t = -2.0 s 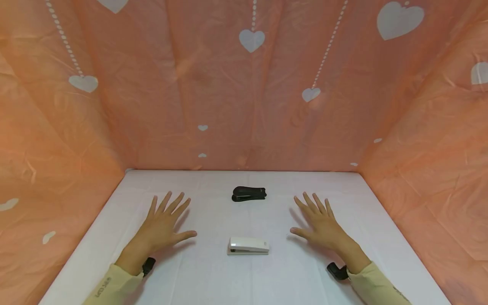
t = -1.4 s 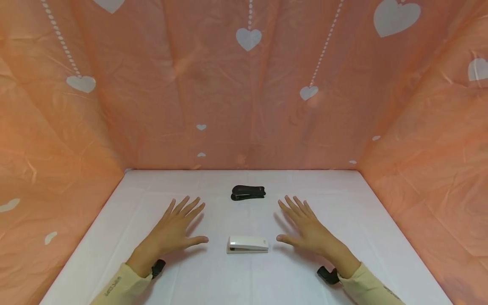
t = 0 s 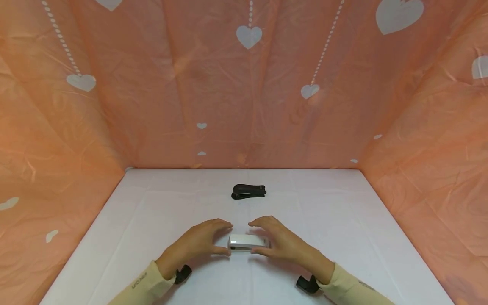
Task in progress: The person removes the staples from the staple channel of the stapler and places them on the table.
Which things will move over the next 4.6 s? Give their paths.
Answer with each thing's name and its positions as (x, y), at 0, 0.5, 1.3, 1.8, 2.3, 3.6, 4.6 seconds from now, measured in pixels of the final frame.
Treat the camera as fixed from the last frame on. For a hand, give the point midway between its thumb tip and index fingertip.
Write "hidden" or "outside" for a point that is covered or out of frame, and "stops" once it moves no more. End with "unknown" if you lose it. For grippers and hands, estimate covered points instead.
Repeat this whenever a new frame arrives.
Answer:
white stapler: (249, 243) (248, 242) (248, 241) (247, 241) (247, 242) (251, 244) (261, 244)
right hand: (247, 239) (238, 243) (234, 244) (235, 244) (234, 243) (259, 234) (286, 238)

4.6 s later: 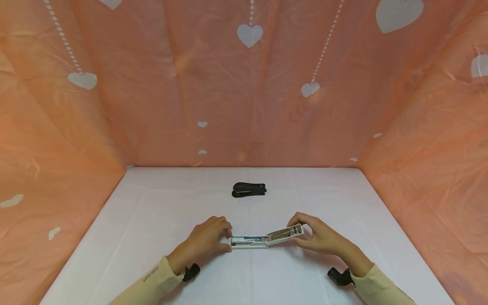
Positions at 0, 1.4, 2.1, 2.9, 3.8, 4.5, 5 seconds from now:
white stapler: (262, 241) (258, 243) (253, 241) (247, 243) (245, 243) stops
right hand: (287, 236) (262, 234) (245, 244) (243, 246) (243, 243) (240, 241) (238, 239)

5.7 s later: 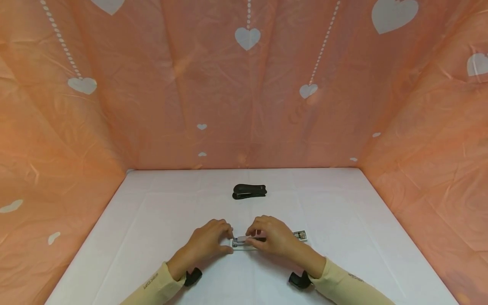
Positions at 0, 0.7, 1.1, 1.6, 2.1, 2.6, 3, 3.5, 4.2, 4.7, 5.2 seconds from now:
white stapler: (243, 245) (248, 244) (250, 245) (251, 244) (252, 244) (269, 244) stops
silver staple strip: (242, 238) (248, 255) (249, 260) stops
left hand: (229, 248) (229, 247) (229, 248) (229, 249) (229, 248) (229, 242) (226, 214) (226, 200) (232, 194) stops
right hand: (244, 240) (249, 256) (249, 261) (251, 263) (251, 264) (250, 247) (247, 218) (247, 190) (245, 185) (243, 188) (241, 189)

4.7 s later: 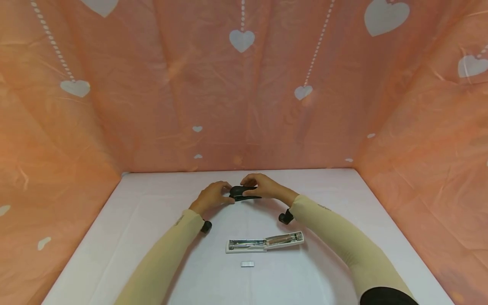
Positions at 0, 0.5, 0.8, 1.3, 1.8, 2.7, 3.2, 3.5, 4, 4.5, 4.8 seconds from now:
black stapler: (244, 193) (244, 193) (244, 193) (243, 193) (244, 194) (247, 194) (249, 195) (251, 195) stops
right hand: (239, 190) (238, 191) (236, 192) (236, 191) (236, 191) (241, 187) (248, 185) (252, 185) (256, 183) (263, 183) (265, 183)

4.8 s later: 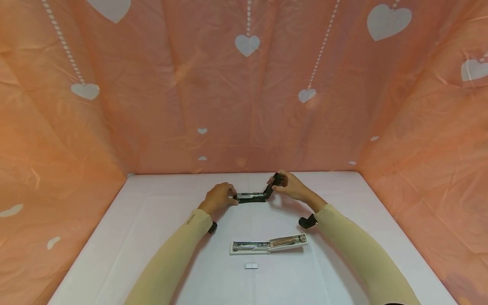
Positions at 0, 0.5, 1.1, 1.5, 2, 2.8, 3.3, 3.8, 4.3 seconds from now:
black stapler: (258, 197) (260, 196) (261, 195) (260, 197) (259, 197) (255, 199) (250, 200) stops
right hand: (269, 185) (276, 188) (276, 189) (268, 184) (256, 187) (243, 191) (243, 196) stops

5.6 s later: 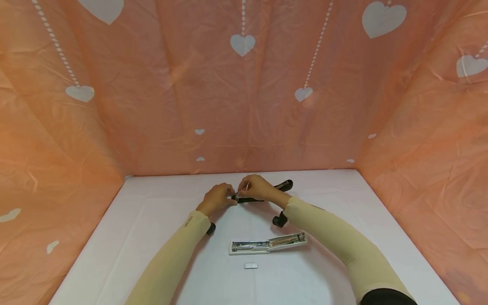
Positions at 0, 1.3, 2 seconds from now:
silver staple strip: (239, 194) (246, 205) (247, 207)
right hand: (236, 194) (242, 205) (245, 208)

